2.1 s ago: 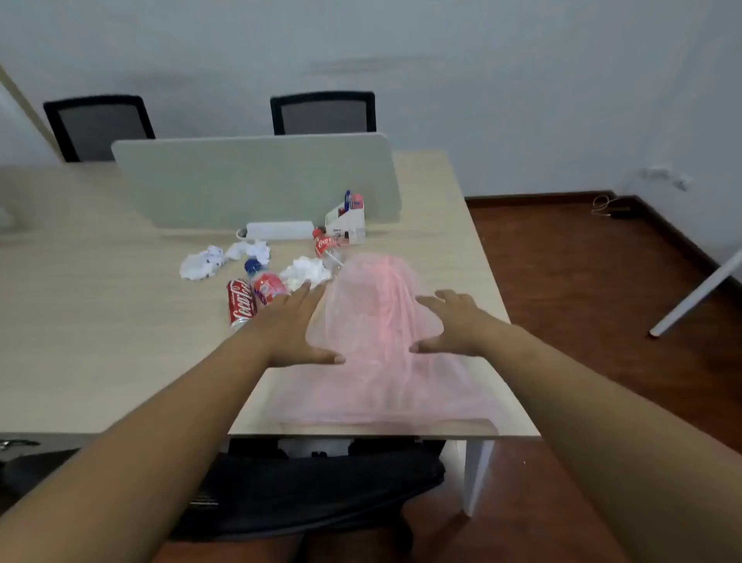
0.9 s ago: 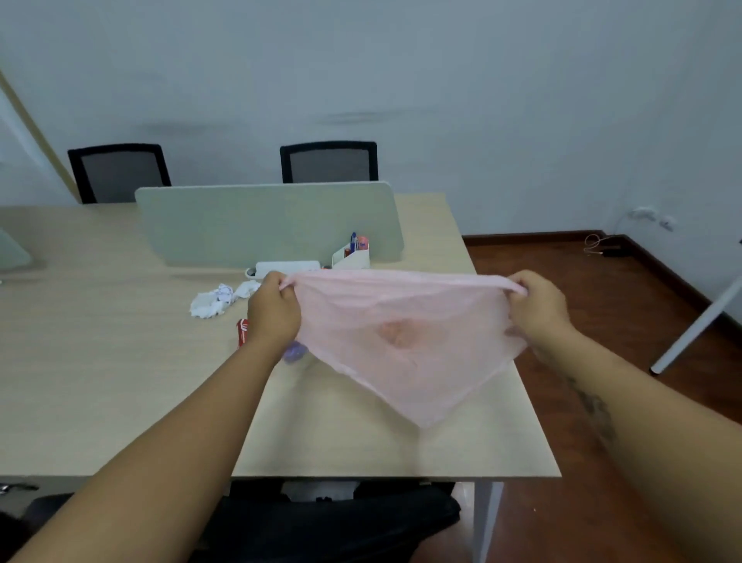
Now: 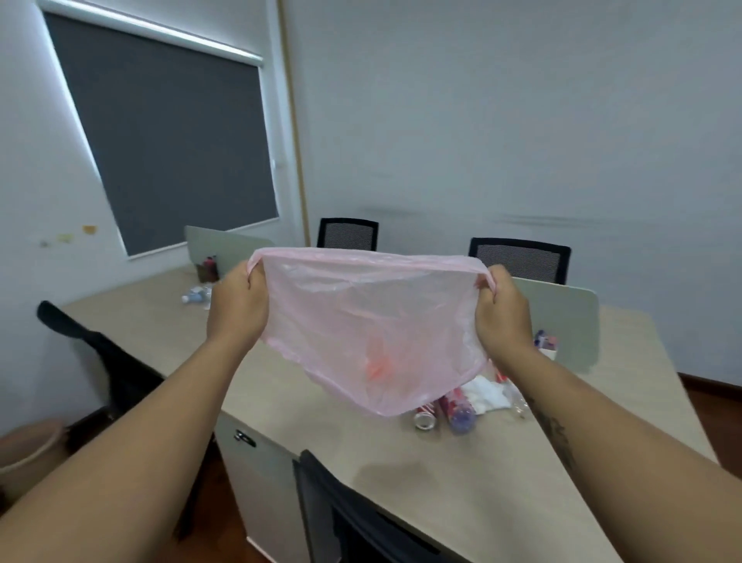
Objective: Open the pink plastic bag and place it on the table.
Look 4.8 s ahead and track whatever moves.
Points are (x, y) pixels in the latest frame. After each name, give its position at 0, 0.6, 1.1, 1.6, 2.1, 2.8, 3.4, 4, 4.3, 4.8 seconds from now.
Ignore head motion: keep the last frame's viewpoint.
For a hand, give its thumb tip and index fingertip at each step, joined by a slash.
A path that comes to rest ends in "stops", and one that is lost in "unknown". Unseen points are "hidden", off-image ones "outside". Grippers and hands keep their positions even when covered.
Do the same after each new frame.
pink plastic bag: (373, 325) (241, 298) (247, 323) (259, 293) (276, 284) (290, 301) (310, 299) (319, 318) (322, 325) (332, 331)
left hand: (253, 257)/(268, 275) (163, 245)/(171, 258) (215, 258)/(217, 268) (218, 258)/(221, 263) (262, 243)/(265, 244) (291, 255)/(284, 263) (307, 262)/(298, 265) (325, 279)/(319, 289) (327, 280)/(317, 290) (337, 296)/(325, 306)
right hand: (484, 278)/(478, 292) (318, 267)/(321, 275) (282, 309)/(302, 271) (318, 263)/(315, 262) (322, 280)/(324, 277) (321, 300)/(318, 295) (353, 281)/(351, 291) (359, 301)/(360, 307) (362, 313)/(355, 323) (391, 355)/(411, 357)

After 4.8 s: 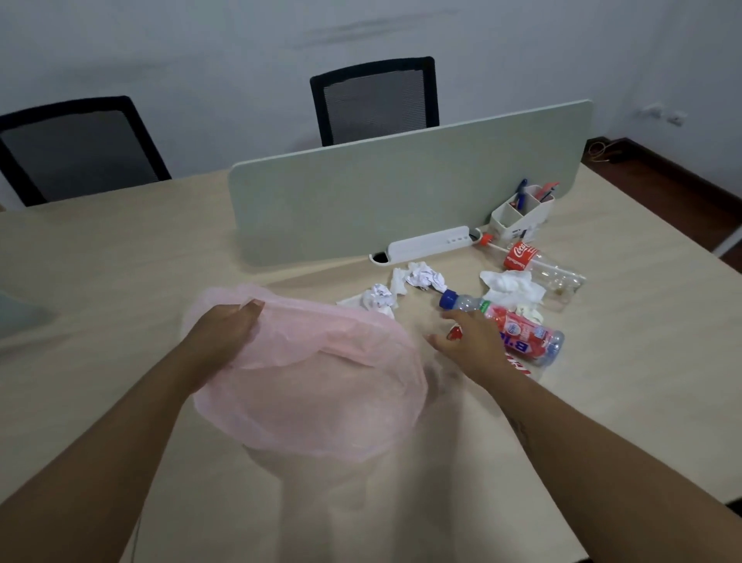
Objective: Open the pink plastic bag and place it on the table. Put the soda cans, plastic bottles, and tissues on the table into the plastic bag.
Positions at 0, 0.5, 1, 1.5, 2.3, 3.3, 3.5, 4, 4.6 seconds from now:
pink plastic bag: (315, 374) (311, 378) (259, 385) (251, 376) (278, 391) (272, 390) (232, 398) (191, 399) (195, 413)
red soda can: (493, 354) (437, 398) (352, 409) (301, 413) hidden hidden hidden hidden hidden
pink-label bottle with blue cap: (510, 329) (510, 329) (510, 329) (510, 329) (510, 329) (404, 381) (325, 407) (369, 436) (232, 424)
left hand: (257, 296)/(251, 335) (266, 299)/(266, 341) (229, 292)/(236, 326) (222, 301)/(239, 329) (249, 324)/(268, 335) (240, 322)/(258, 331) (222, 328)/(243, 335) (161, 319)/(187, 325) (182, 346)/(205, 342)
right hand: (426, 334)/(442, 314) (419, 409)/(430, 361) (337, 399)/(353, 375) (293, 405)/(307, 380) (408, 355)/(416, 338) (387, 393)/(393, 348) (315, 425)/(317, 380) (340, 443)/(338, 407) (238, 420)/(266, 374)

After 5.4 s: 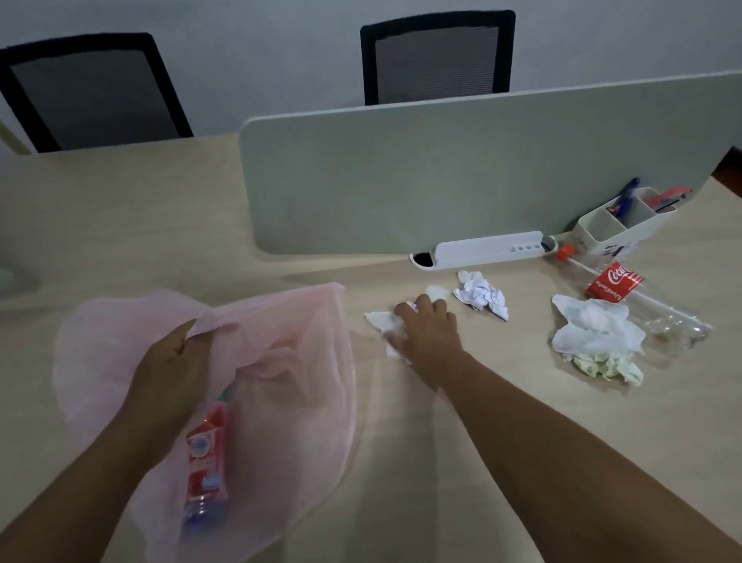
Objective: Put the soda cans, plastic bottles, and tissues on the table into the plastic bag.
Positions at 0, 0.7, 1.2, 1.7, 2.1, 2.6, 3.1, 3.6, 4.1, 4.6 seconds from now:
pink plastic bag: (238, 406) (265, 393) (197, 410) (169, 443) (269, 422) (373, 382) (346, 377) (277, 371) (329, 368) (351, 369)
crumpled white tissues: (417, 317) (442, 336) (277, 354) (295, 396) stops
white and yellowish tissue wad: (598, 337) (598, 337) (598, 337) (598, 337) (598, 337) (583, 322) (489, 333) (298, 367) (339, 405) (339, 405)
clear Coca-Cola bottle: (635, 298) (635, 298) (635, 298) (635, 298) (635, 298) (635, 298) (635, 298) (635, 298) (635, 298) (596, 303)
left hand: (219, 326)/(229, 314) (264, 288)/(283, 290) (161, 301)/(198, 308) (153, 320)/(186, 331) (325, 297)/(350, 303) (391, 276)/(408, 284) (382, 251)/(392, 260) (244, 216)/(278, 229) (370, 241)/(382, 256) (384, 240)/(401, 259)
right hand: (390, 337)/(399, 311) (432, 337)/(434, 332) (229, 361)/(249, 333) (313, 422)/(325, 386) (514, 395)/(553, 329) (565, 345)/(576, 329) (483, 332)/(500, 351) (306, 350)/(308, 323) (520, 301)/(531, 270) (586, 335)/(610, 281)

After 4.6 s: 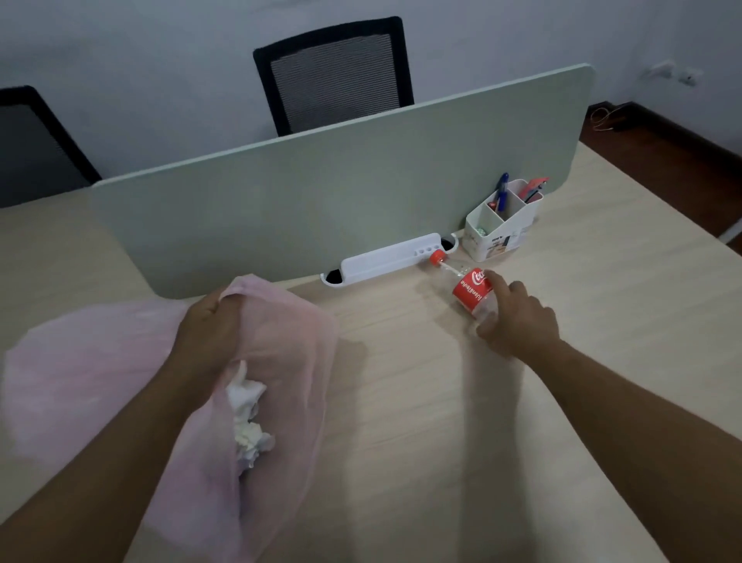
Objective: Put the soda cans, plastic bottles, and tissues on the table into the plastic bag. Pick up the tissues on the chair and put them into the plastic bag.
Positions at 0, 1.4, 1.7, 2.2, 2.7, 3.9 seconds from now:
pink plastic bag: (215, 418) (43, 457) (23, 384) (252, 498) outside outside
pink-label bottle with blue cap: hidden (181, 463) (162, 393) (269, 554) outside outside
crumpled white tissues: (243, 395) (128, 433) (149, 368) (311, 432) outside outside
white and yellowish tissue wad: (249, 439) (180, 383) (190, 407) (215, 463) (260, 562) outside
clear Coca-Cola bottle: (479, 296) outside (23, 538) outside outside outside
left hand: (239, 282)/(260, 297) outside outside outside outside outside
right hand: (475, 327)/(491, 272) (272, 389)/(251, 395) (263, 228)/(260, 246) (600, 360)/(553, 374) outside unknown

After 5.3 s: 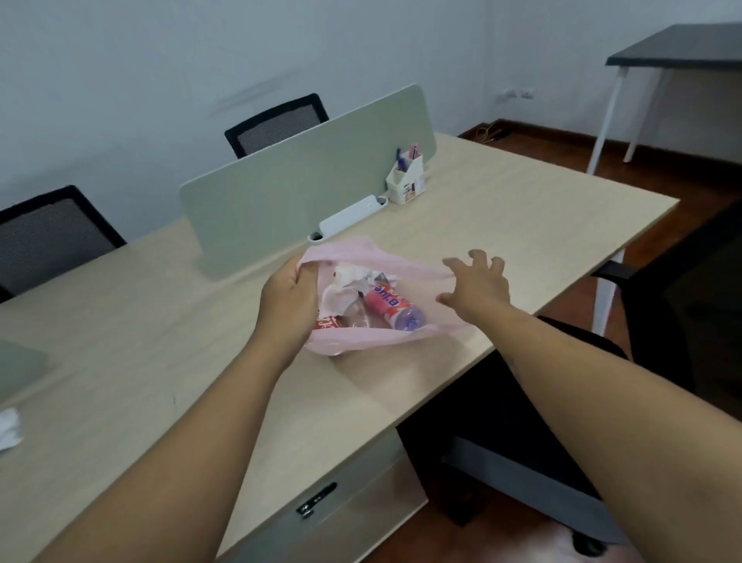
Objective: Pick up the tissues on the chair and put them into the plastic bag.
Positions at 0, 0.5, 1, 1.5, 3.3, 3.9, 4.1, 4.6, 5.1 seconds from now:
pink plastic bag: (373, 300) (463, 282) (605, 390) (707, 397) hidden (506, 492) (487, 486) (469, 509) (457, 506)
red soda can: hidden hidden hidden (627, 432) hidden (479, 479) (470, 485) (447, 502) hidden
pink-label bottle with blue cap: (392, 308) (485, 355) (659, 431) outside hidden (538, 509) hidden hidden hidden
crumpled white tissues: (343, 293) (468, 303) (614, 375) (727, 410) hidden hidden hidden hidden hidden
white and yellowish tissue wad: (350, 276) (423, 306) (618, 351) (669, 397) hidden hidden hidden hidden hidden
clear Coca-Cola bottle: (340, 319) (436, 349) (585, 424) (673, 446) hidden (499, 494) hidden hidden hidden
loose white tissues: (527, 365) (527, 365) hidden hidden (603, 392) (536, 469) (493, 512) (466, 559) (443, 520)
left hand: (311, 256)/(330, 262) (346, 173)/(369, 190) (465, 309)/(485, 314) (528, 322)/(551, 324) unknown
right hand: (442, 291)/(449, 260) (600, 195)/(581, 198) outside/(719, 298) outside (592, 413)/(590, 390) (534, 462)/(532, 457) (484, 496)/(480, 496) (458, 534)/(443, 531) (455, 533)/(438, 501)

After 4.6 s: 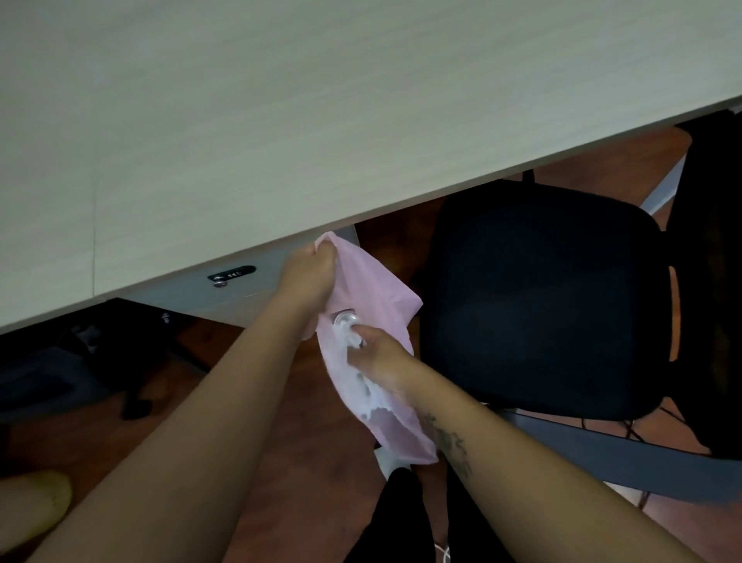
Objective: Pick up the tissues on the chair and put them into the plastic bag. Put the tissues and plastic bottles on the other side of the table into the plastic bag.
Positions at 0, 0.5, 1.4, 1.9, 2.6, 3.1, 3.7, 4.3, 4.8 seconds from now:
pink plastic bag: (365, 331) (348, 325) (283, 380) outside outside (328, 536) (296, 525) (286, 445) (342, 362)
pink-label bottle with blue cap: hidden hidden (381, 391) hidden hidden outside (402, 554) (378, 495) (390, 475)
black mesh office chair: (609, 308) (609, 308) (609, 308) (609, 308) (609, 308) (722, 298) (652, 313) (577, 293) (643, 223)
loose white tissues: (356, 366) (350, 331) (304, 395) outside (367, 561) (373, 558) (304, 540) (302, 451) (351, 376)
left hand: (326, 238)/(341, 253) (307, 239)/(321, 249) (97, 237)/(160, 259) (240, 480)/(233, 416) (183, 424)/(210, 445) (154, 361)/(204, 395) (160, 342)/(205, 375) (84, 271)/(129, 302) (122, 229)/(164, 256)
right hand: (353, 346)/(342, 339) (352, 344)/(351, 315) (464, 288)/(441, 291) (472, 355)/(450, 377) outside outside outside outside/(720, 246) (634, 135)/(592, 123)

